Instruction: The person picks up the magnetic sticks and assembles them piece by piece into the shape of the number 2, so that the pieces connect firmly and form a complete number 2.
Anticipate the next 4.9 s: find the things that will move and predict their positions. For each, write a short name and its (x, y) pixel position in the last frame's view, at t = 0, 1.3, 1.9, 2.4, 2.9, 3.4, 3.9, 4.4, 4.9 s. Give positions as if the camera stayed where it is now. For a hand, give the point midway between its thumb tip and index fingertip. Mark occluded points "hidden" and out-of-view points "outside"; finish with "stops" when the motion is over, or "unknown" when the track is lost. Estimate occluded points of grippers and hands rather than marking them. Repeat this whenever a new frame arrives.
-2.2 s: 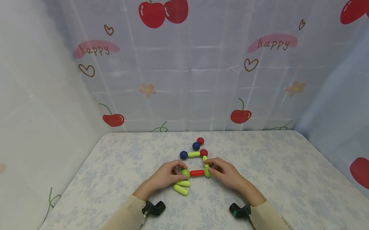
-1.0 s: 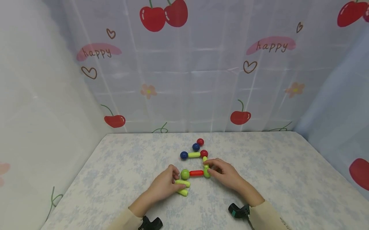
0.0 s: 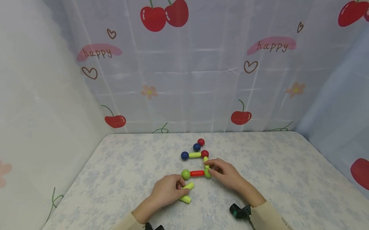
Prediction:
left hand: (189, 190) (185, 184) (190, 190) (190, 190) (190, 187) (190, 188) (190, 188) (190, 186) (188, 180)

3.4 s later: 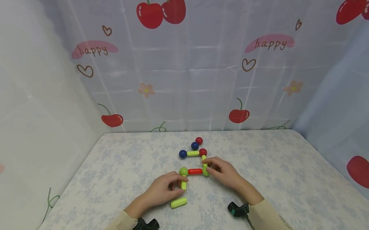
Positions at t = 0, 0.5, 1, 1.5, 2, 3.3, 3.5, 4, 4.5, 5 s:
blue magnetic ball: (195, 146) (195, 146) (195, 146) (195, 146) (195, 146) (195, 146) (194, 145) (189, 141) (178, 149) (178, 173)
left hand: (188, 187) (188, 187) (188, 184) (186, 178) (189, 147) (197, 145) (196, 144) (190, 140) (179, 148) (181, 171)

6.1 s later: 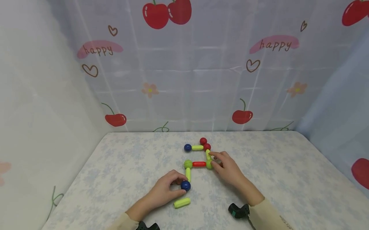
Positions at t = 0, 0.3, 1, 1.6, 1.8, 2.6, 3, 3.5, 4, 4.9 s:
right hand: (211, 159) (202, 158) (189, 163) (189, 163) (189, 163) (190, 163) (188, 161) (186, 185) (187, 198) (188, 202)

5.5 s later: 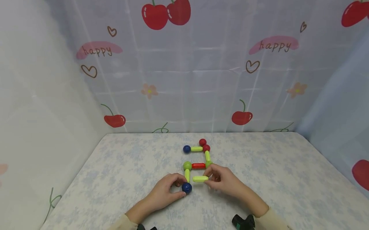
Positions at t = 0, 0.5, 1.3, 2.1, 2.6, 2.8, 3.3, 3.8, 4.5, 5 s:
lime green magnetic stick: (201, 179) (200, 187) stops
red magnetic ball: (203, 142) (203, 142) (203, 142) (203, 142) (203, 142) (203, 142) (203, 142) (203, 141) (209, 153) (210, 178)
right hand: (205, 180) (206, 188) (205, 184) (205, 162) (203, 140) (203, 139) (204, 142) (204, 140) (210, 153) (210, 177)

